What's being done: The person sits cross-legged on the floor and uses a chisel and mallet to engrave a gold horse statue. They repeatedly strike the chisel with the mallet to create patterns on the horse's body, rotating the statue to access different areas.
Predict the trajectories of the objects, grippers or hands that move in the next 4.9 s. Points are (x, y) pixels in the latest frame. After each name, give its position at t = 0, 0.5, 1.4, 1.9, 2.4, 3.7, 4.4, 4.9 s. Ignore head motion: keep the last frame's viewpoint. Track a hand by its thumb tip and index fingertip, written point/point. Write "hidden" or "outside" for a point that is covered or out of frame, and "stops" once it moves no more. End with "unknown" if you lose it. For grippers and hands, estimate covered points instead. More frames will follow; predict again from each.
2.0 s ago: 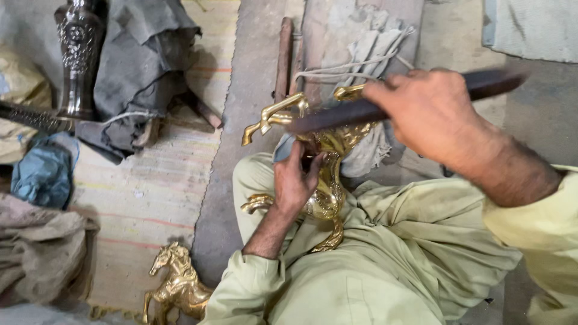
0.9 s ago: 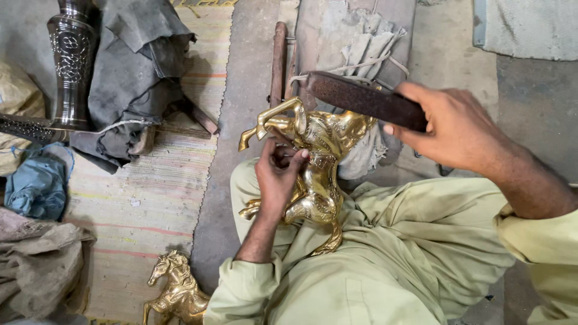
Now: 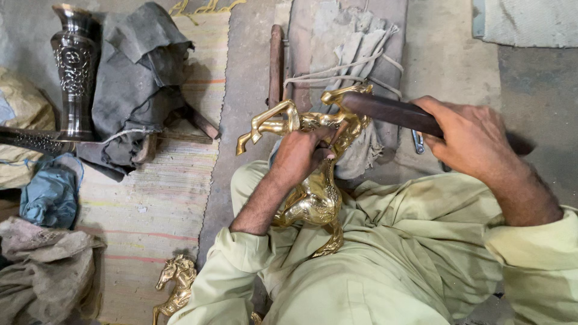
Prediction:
dark wooden mallet stick: (435, 122) (433, 154) (423, 107) (412, 102) (430, 126) (429, 109) (398, 88) (437, 137)
small metal chisel: (337, 137) (346, 141) (310, 143) (308, 142) (335, 135) (329, 128) (307, 140) (259, 155)
left hand: (332, 155)/(333, 132) (332, 159)/(340, 136) (318, 149)/(309, 139) (317, 149)/(307, 142) (329, 151)/(330, 135) (324, 144)/(324, 129) (314, 147)/(303, 134) (274, 163)/(265, 158)
right hand: (423, 135)/(415, 105) (420, 164)/(422, 137) (413, 116)/(385, 87) (407, 117)/(385, 89) (424, 139)/(416, 116) (426, 124)/(406, 94) (386, 101)/(363, 80) (413, 153)/(421, 137)

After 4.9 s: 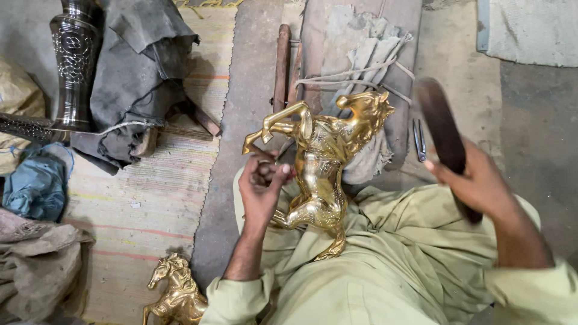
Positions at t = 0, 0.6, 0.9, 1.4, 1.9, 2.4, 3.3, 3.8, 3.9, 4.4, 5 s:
gold rearing horse statue: (319, 166) (319, 166) (326, 167) (331, 168) (331, 166) (327, 168) (325, 168) (324, 168) (324, 167) (323, 164) (321, 163)
dark wooden mallet stick: (451, 150) (370, 209) stops
small metal chisel: (269, 159) (390, 214) (375, 192) (360, 180) (363, 177) (359, 181) (359, 187) (356, 189) (356, 189) (358, 163) (352, 159)
left hand: (284, 168)/(275, 162) (356, 237)/(345, 193) (295, 229)/(287, 216) (285, 227)/(286, 217) (286, 224)/(286, 217) (283, 227)/(285, 219) (286, 226)/(286, 216) (287, 224)/(286, 215) stops
right hand: (425, 165)/(432, 149) (396, 202)/(394, 192) (369, 186)/(374, 169) (356, 175)/(358, 169) (354, 171)/(355, 164) (349, 176)/(350, 170) (347, 183)/(348, 176) (344, 183)/(344, 176) (344, 182)/(344, 176) (340, 169)/(339, 163) (333, 167)/(332, 160)

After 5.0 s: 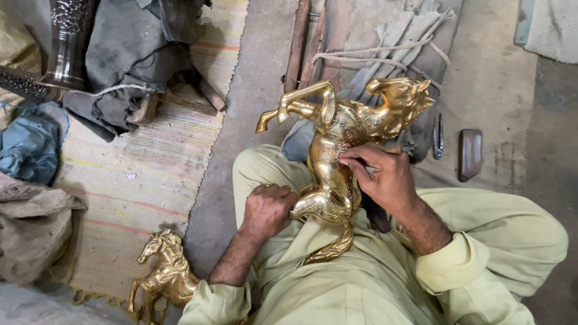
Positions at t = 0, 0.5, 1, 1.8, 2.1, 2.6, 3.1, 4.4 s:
gold rearing horse statue: (333, 155) (334, 156) (334, 155) (335, 156) (339, 159) (343, 159) (347, 144) (350, 150)
small metal chisel: (367, 154) (374, 160) (377, 160) (381, 163) (406, 170) (400, 187) (395, 203) (288, 168)
left hand: (289, 216)/(291, 203) (288, 213)/(290, 204) (289, 214)/(290, 204) (289, 215)/(291, 203) (298, 220)/(293, 205) (307, 217)/(299, 203) (312, 205)/(305, 194) (294, 170)/(291, 153)
right hand: (346, 160)/(345, 153) (352, 168)/(352, 161) (356, 172)/(353, 167) (355, 172)/(354, 167) (388, 171)/(388, 165) (345, 224)/(344, 208) (354, 216)/(374, 217) (412, 182)/(404, 175)

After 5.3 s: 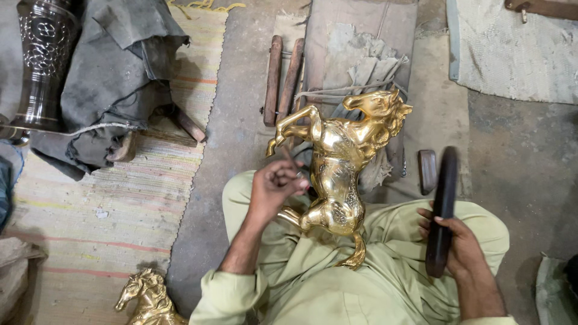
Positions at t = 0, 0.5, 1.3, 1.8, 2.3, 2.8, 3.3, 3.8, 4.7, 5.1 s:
dark wooden mallet stick: (443, 212) (432, 182) (421, 130) (390, 105) (402, 122) (443, 130) (448, 158) (426, 119) (448, 132) (454, 154)
small metal chisel: (293, 164) (324, 146) (330, 150) (321, 148) (312, 156) (335, 150) (332, 158) (316, 154) (335, 154) (342, 160)
left hand: (302, 181)/(300, 166) (330, 162)/(327, 145) (330, 165)/(329, 149) (326, 163)/(319, 147) (323, 162)/(315, 152) (334, 168)/(330, 148) (335, 169)/(336, 146) (323, 167)/(312, 155) (337, 168)/(331, 152) (338, 171)/(342, 149)
right hand: (435, 216)/(429, 206) (419, 190)/(410, 174) (414, 136)/(411, 114) (386, 117)/(384, 91) (393, 130)/(376, 101) (431, 131)/(416, 107) (434, 161)/(436, 139) (405, 113)/(388, 97) (429, 133)/(415, 109) (439, 150)/(437, 130)

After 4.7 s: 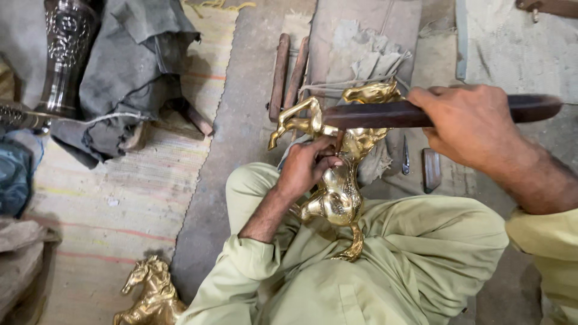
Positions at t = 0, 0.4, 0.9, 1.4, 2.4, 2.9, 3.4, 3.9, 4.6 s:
dark wooden mallet stick: (443, 112) (450, 139) (418, 115) (415, 105) (447, 147) (442, 132) (420, 118) (447, 122) (440, 148)
small metal chisel: (339, 145) (345, 151) (329, 151) (317, 148) (344, 158) (333, 155) (319, 156) (337, 153) (350, 160)
left hand: (340, 160)/(335, 144) (341, 162)/(346, 141) (329, 161)/(326, 142) (326, 159)/(316, 150) (334, 170)/(343, 152) (327, 165)/(333, 147) (327, 163)/(321, 151) (335, 162)/(337, 147) (328, 172)/(347, 154)
right hand: (431, 125)/(418, 101) (441, 144)/(440, 124) (417, 128)/(407, 103) (406, 116)/(388, 95) (439, 154)/(436, 136) (428, 142)/(427, 118) (414, 122)/(396, 104) (437, 136)/(426, 110) (439, 160)/(438, 141)

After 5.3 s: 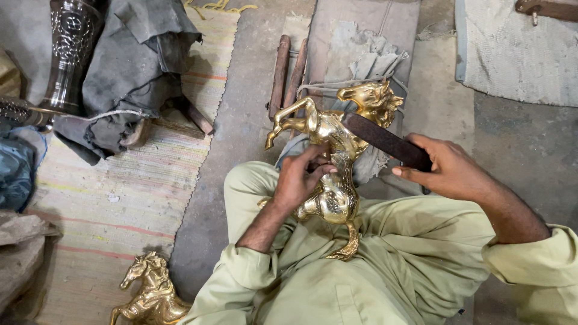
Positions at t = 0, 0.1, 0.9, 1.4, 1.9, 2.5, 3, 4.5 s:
dark wooden mallet stick: (414, 156) (410, 151) (434, 128) (449, 131) (443, 141) (407, 127) (429, 128) (431, 135)
small metal chisel: (327, 157) (328, 158) (325, 158) (334, 156) (344, 159) (316, 167) (324, 159) (317, 169)
left hand: (330, 168)/(325, 150) (332, 169)/(328, 148) (330, 171)/(321, 158) (334, 171)/(332, 155) (338, 170)/(346, 153) (330, 172)/(321, 164) (329, 170)/(325, 157) (325, 176)/(318, 166)
right hand: (395, 173)/(404, 161) (395, 164)/(406, 147) (415, 133)/(397, 115) (431, 148)/(418, 123) (436, 161)/(435, 140) (401, 137)/(387, 112) (413, 134)/(406, 109) (412, 138)/(392, 123)

